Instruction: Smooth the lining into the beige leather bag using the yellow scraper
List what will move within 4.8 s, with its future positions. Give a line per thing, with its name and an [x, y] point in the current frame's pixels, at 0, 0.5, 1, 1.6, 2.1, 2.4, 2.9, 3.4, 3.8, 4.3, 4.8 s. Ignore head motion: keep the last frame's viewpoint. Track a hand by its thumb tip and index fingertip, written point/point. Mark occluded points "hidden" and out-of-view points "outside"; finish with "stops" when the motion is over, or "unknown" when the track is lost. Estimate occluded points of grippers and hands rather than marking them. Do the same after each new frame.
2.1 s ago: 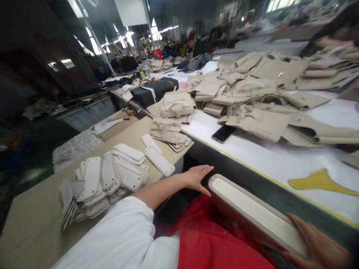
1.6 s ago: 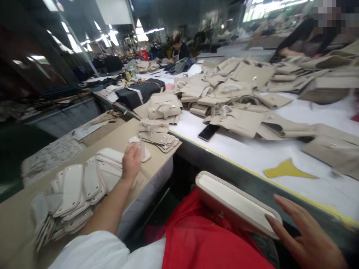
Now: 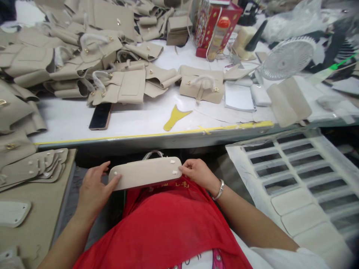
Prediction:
beige leather handbag: [153, 187] [155, 158] [154, 158] [146, 187] [143, 189] [142, 188] [142, 187] [140, 187] [141, 188] [136, 182] [135, 186]
beige studded base panel: [146, 173] [143, 174] [144, 174] [145, 172] [142, 173] [141, 173] [142, 172] [141, 173] [142, 173] [138, 171] [137, 172]
left hand: [121, 174]/[112, 162] [177, 181]/[178, 158] [178, 180]/[179, 159] [105, 180]/[104, 185] stops
right hand: [181, 168]/[183, 173] [181, 168]/[183, 173] [181, 168]/[184, 173] [175, 168]/[183, 174] [170, 169]/[179, 174] [170, 169]/[180, 174] [170, 169]/[181, 174] [168, 169]/[179, 174] [170, 168]/[180, 171] [110, 189]/[109, 167] [111, 188]/[111, 170]

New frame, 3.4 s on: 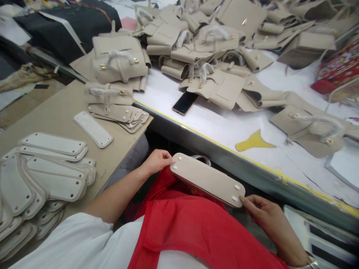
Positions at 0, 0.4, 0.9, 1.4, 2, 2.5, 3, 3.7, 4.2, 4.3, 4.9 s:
beige leather handbag: [202, 192] [201, 193] [202, 185] [201, 188] [195, 187] [203, 190] [202, 193] [204, 193] stops
beige studded base panel: [207, 179] [207, 179] [208, 177] [207, 177] [199, 174] [205, 177] [205, 180] [206, 180] [207, 180] [207, 178] [209, 181]
left hand: [175, 162]/[171, 163] [175, 161]/[171, 164] [175, 160]/[171, 163] [174, 160]/[170, 163] [180, 164]/[185, 153] [194, 187]/[202, 164] [195, 191]/[202, 167] [198, 191]/[206, 166] [197, 189]/[209, 171] stops
right hand: [240, 197]/[245, 209] [242, 197]/[248, 207] [175, 174]/[182, 154] [175, 172]/[181, 157] [206, 198]/[214, 166] [207, 194]/[213, 170] [206, 197]/[213, 172] [206, 198]/[213, 171] [209, 195]/[212, 171] [210, 194]/[215, 171] [212, 198]/[219, 172]

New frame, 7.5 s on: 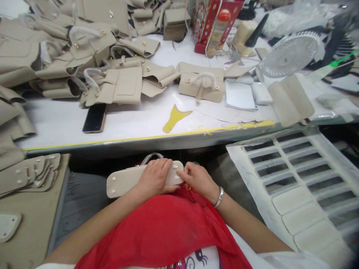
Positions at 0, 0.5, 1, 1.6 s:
beige leather handbag: [154, 187] [144, 193] stops
left hand: [179, 187]/[174, 162] [126, 184]/[126, 169] [111, 183]/[119, 173] [114, 189]/[117, 174]
right hand: [179, 172]/[186, 176] [157, 175]/[158, 162] [151, 172]/[155, 165] [164, 179]/[164, 166]

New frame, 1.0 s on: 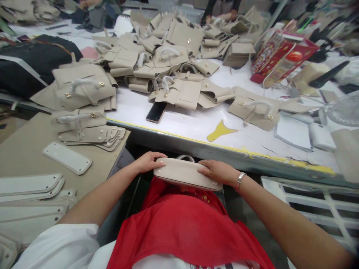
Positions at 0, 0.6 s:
right hand: [198, 170]/[197, 165] [208, 180]/[207, 169]

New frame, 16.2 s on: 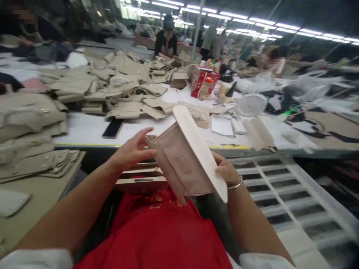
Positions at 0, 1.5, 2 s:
beige leather bag shell with pocket: [143, 179] [131, 191] [129, 192]
tan fabric lining with white board: [188, 157] [130, 175] [126, 176]
left hand: [154, 151]/[151, 140] [111, 175]/[107, 165] [136, 181]/[136, 175]
right hand: [217, 170]/[201, 155] [152, 182]/[143, 165] [145, 186]/[141, 169]

